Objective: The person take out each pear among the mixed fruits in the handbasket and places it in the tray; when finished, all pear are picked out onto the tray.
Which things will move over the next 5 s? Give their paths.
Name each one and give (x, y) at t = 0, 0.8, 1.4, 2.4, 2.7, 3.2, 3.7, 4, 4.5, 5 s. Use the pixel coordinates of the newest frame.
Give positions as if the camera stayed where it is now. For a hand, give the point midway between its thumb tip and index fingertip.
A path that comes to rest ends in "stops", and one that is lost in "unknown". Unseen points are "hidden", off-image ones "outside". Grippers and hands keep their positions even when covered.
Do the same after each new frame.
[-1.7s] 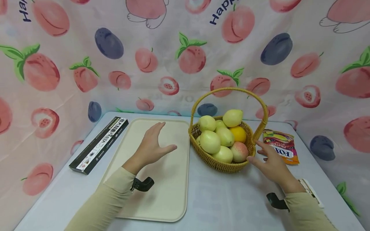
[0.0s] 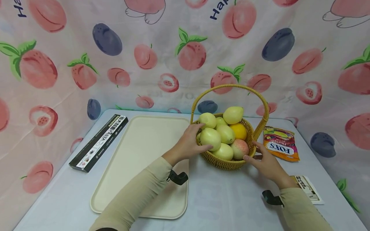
pale yellow-green pear: (210, 139) (211, 139) (211, 139) (207, 137) (202, 136) (188, 133) (176, 130) (170, 130) (157, 127) (148, 122)
left hand: (209, 135) (213, 133) (214, 135) (210, 134) (205, 133) (191, 131) (179, 128) (173, 127) (161, 124) (151, 119)

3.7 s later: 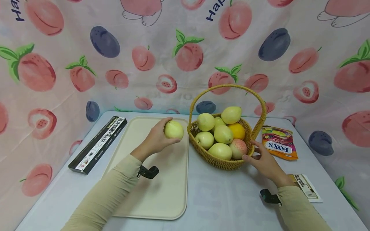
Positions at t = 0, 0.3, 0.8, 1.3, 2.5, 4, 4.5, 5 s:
pale yellow-green pear: (174, 131) (168, 130) (156, 127) (146, 123) (136, 116) (133, 122) stops
left hand: (177, 129) (172, 128) (159, 125) (150, 120) (139, 112) (132, 118) (134, 111) (156, 116)

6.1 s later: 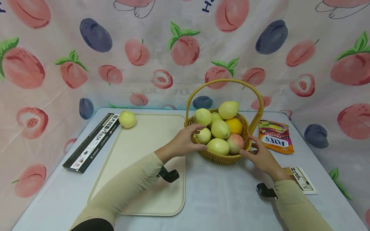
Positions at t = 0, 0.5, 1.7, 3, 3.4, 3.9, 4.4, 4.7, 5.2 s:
left hand: (207, 137) (218, 140) (215, 125) (210, 114) (210, 113) (209, 114) stops

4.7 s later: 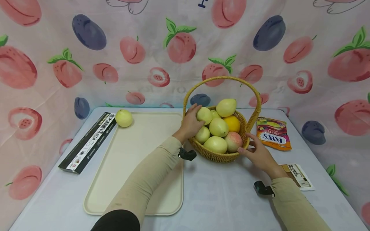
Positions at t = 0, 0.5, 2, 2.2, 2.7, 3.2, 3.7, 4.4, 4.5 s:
pale yellow-green pear: (204, 116) (204, 116) (202, 121) (198, 122) (180, 124) (163, 124) (154, 122) (151, 119) (151, 119)
left hand: (204, 112) (205, 113) (206, 117) (202, 119) (183, 119) (165, 119) (156, 117) (152, 114) (152, 114)

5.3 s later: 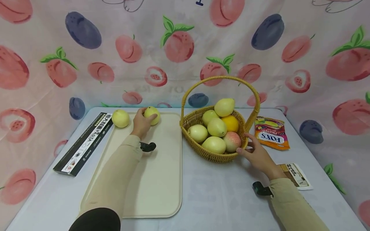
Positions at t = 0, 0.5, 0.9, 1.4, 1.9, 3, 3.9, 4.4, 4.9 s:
left hand: (153, 111) (156, 109) (157, 108) (158, 107) (155, 107) (181, 124) (217, 126) (221, 125) (222, 127)

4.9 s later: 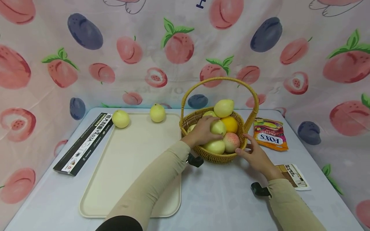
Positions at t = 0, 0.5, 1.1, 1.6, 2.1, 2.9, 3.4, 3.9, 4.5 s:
pale yellow-green pear: (217, 129) (218, 129) (217, 128) (215, 126) (213, 129) (212, 136) (213, 141) (212, 142) (210, 140)
left hand: (221, 128) (223, 127) (222, 125) (220, 123) (218, 124) (215, 130) (216, 134) (216, 139) (213, 138)

